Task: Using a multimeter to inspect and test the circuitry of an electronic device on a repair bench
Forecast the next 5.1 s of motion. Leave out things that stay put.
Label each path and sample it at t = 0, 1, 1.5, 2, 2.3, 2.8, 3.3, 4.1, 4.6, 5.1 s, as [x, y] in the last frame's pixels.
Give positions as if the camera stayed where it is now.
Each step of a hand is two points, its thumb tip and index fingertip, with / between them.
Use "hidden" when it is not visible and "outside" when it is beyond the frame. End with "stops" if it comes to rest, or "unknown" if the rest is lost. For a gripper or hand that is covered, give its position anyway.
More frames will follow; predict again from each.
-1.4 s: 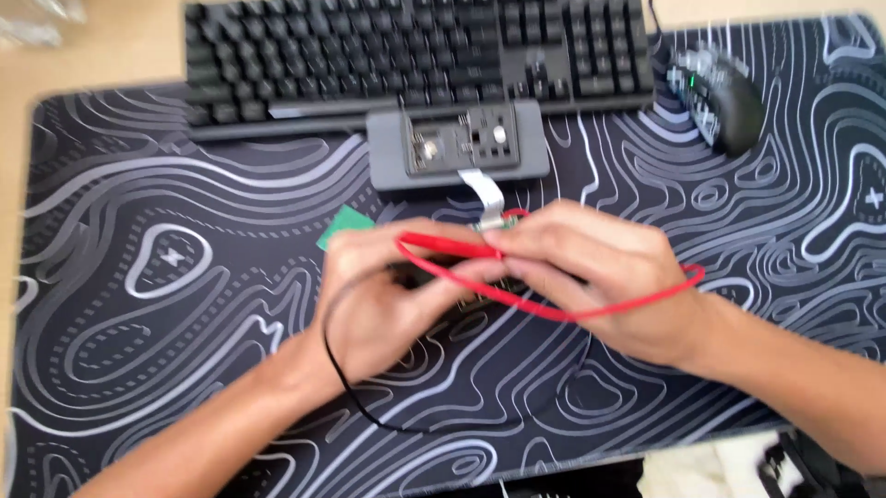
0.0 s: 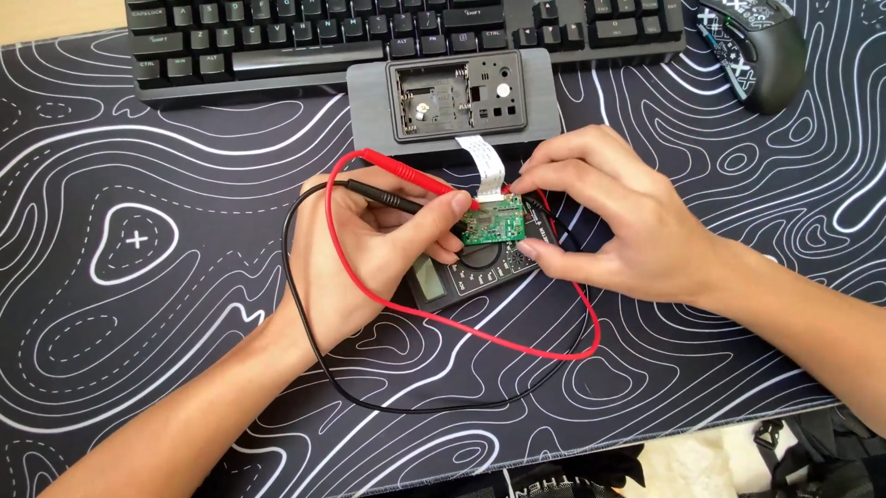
red multimeter probe: [413, 176] [423, 172] [429, 172] [430, 178] [433, 183] [433, 183] [430, 182] [435, 189] [427, 181] [428, 181]
black multimeter probe: [388, 198] [394, 188] [397, 189] [402, 194] [405, 199] [408, 199] [407, 199] [418, 200] [410, 193] [412, 192]
black patterned computer mouse: [752, 50] [752, 50] [752, 50] [752, 50] [752, 50] [752, 50] [752, 50] [742, 31] [737, 22] [734, 23]
left hand: [465, 196]/[455, 221] [470, 190]/[464, 201] [477, 190]/[469, 200] [479, 192]/[473, 201] [482, 198]/[482, 202] [483, 195]/[473, 213] [481, 195]/[471, 214] [481, 201]/[476, 210] [474, 204]/[470, 217] [477, 201]/[469, 210]
right hand: [520, 243]/[516, 187] [515, 240]/[517, 187] [516, 240]/[514, 188] [516, 240]/[508, 184] [518, 237]/[507, 184] [519, 238]/[506, 183] [518, 237]/[507, 181] [659, 75]/[660, 28] [706, 50]/outside [707, 44]/outside

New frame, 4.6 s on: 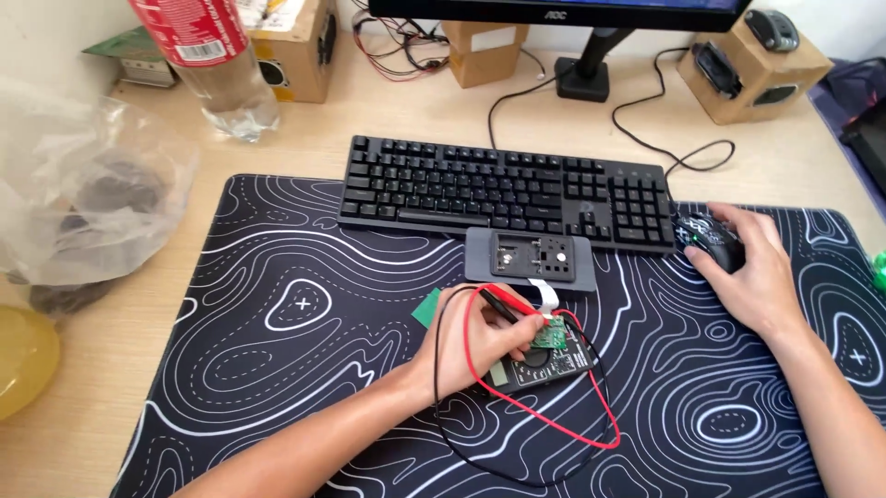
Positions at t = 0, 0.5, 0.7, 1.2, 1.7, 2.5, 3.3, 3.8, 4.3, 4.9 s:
red multimeter probe: [511, 300] [510, 300] [511, 301] [512, 305] [527, 320] [532, 322] [562, 347] [614, 339] [621, 322] [607, 315]
black multimeter probe: [498, 306] [498, 305] [499, 308] [500, 311] [511, 328] [519, 330] [550, 338] [538, 350] [522, 348] [523, 328]
green circuit board with white ribbon cable: [550, 333] [550, 333] [550, 333] [550, 333] [550, 333] [565, 332] [567, 327] [568, 322] [553, 320] [569, 320]
left hand: [541, 320]/[535, 329] [542, 319]/[534, 324] [542, 319]/[537, 325] [542, 320]/[536, 324] [552, 327]/[549, 325] [551, 326]/[552, 325] [571, 356]/[573, 345] [568, 350]/[569, 335] [548, 339]/[553, 336] [560, 332]/[563, 328]
right hand: [692, 254]/[710, 207] [692, 250]/[692, 218] [690, 250]/[692, 218] [704, 247]/[710, 217] [612, 310]/[602, 287] [562, 342]/[546, 312] [558, 353]/[566, 340] [585, 333]/[600, 337] [590, 311]/[598, 319] [580, 314]/[574, 309]

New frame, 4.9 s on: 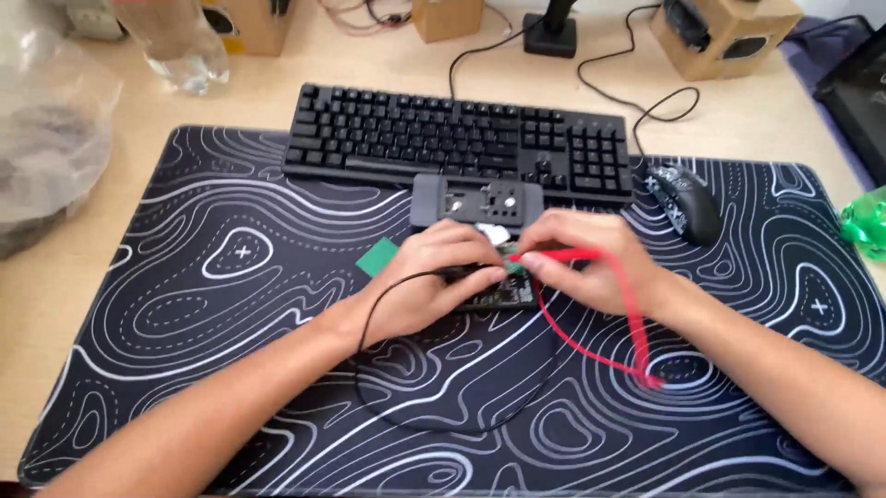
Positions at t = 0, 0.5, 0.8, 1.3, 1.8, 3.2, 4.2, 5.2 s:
red multimeter probe: [551, 256] [563, 274] [567, 278] [568, 270] [570, 279] [577, 271] [565, 266] [558, 267]
green circuit board with white ribbon cable: [509, 259] [517, 245] [517, 238] [500, 221] [495, 232] [500, 239] stops
left hand: [500, 272]/[505, 269] [502, 267]/[502, 263] [505, 259]/[504, 258] [492, 253]/[491, 245] [488, 261]/[486, 244] [486, 261]/[478, 244] [484, 259]/[490, 253] [491, 269]/[490, 255]
right hand: [524, 256]/[519, 252] [538, 279]/[524, 259] [541, 282]/[529, 264] [538, 265]/[527, 264] [544, 277]/[532, 277] [552, 271]/[546, 262] [541, 265]/[538, 253] [551, 270]/[536, 254]

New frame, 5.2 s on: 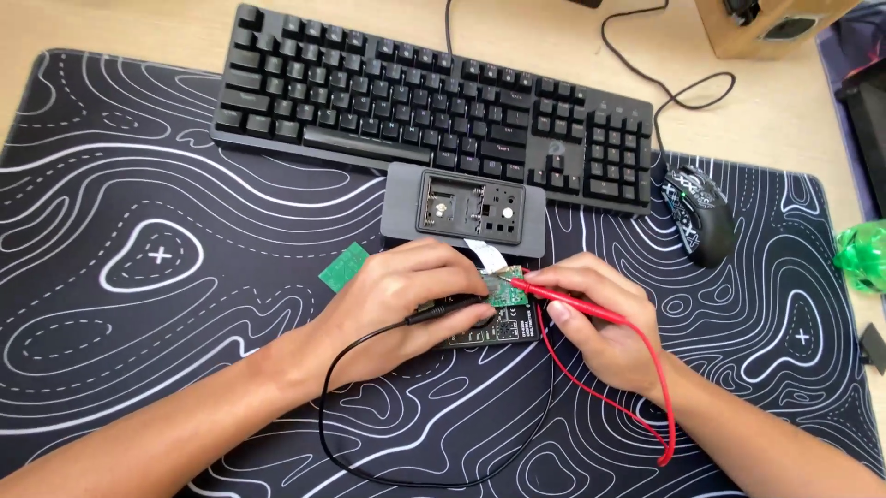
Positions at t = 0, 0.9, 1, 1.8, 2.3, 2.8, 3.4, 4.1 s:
black multimeter probe: [446, 307] [454, 318] [453, 316] [453, 317] [452, 319] [448, 322] stops
right hand: [553, 303]/[536, 277] [557, 303]/[538, 280] [556, 303]/[540, 289] [555, 295]/[539, 286] [554, 298]/[541, 288] [552, 291]/[542, 280] [564, 286]/[553, 278] [569, 287]/[558, 283]

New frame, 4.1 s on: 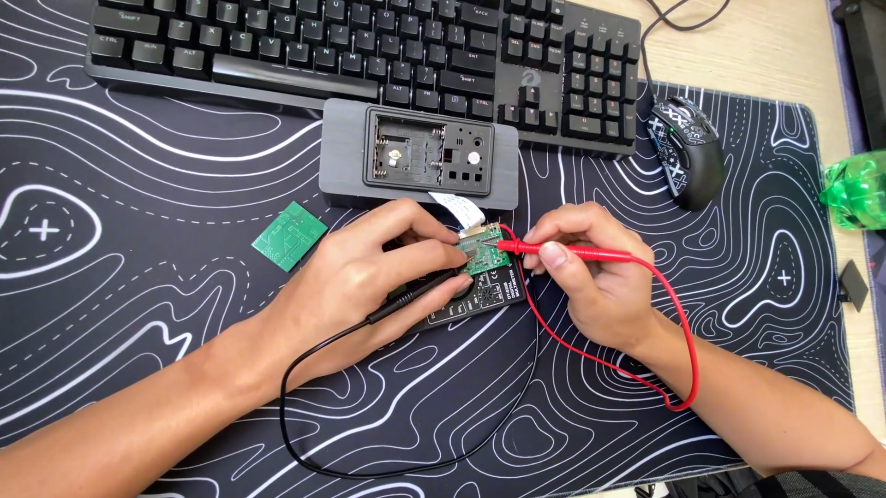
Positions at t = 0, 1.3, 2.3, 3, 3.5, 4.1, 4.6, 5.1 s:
red multimeter probe: [556, 250] [561, 239] [561, 248] [564, 248] [569, 247] [572, 248] [561, 268] [557, 268]
right hand: [547, 241]/[535, 237] [551, 232]/[524, 225] [545, 246]/[521, 232] [548, 246]/[527, 233] [549, 243]/[528, 234] [551, 246]/[531, 235] [538, 269]/[521, 252] [533, 268]/[517, 254]

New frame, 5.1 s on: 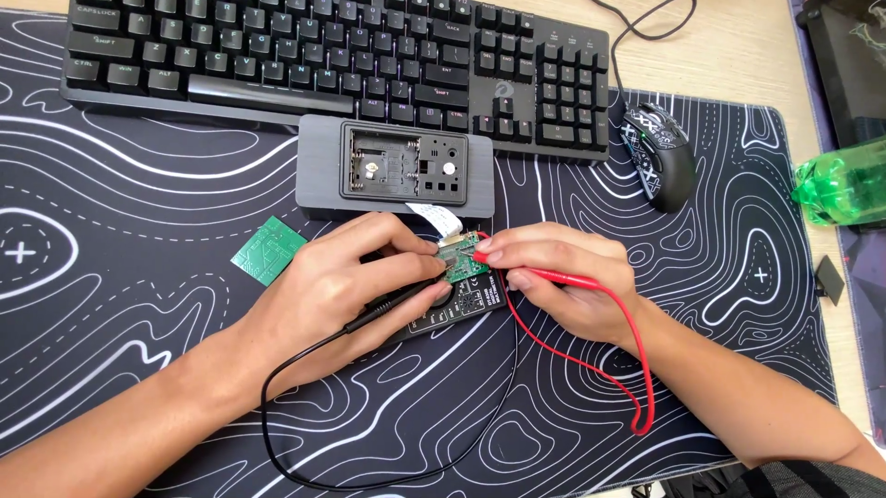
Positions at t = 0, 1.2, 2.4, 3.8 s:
red multimeter probe: [534, 273] [537, 245] [539, 219] [519, 258]
right hand: [511, 274]/[495, 260] [521, 249]/[517, 237] [527, 220]/[519, 221] [509, 262]/[501, 242]

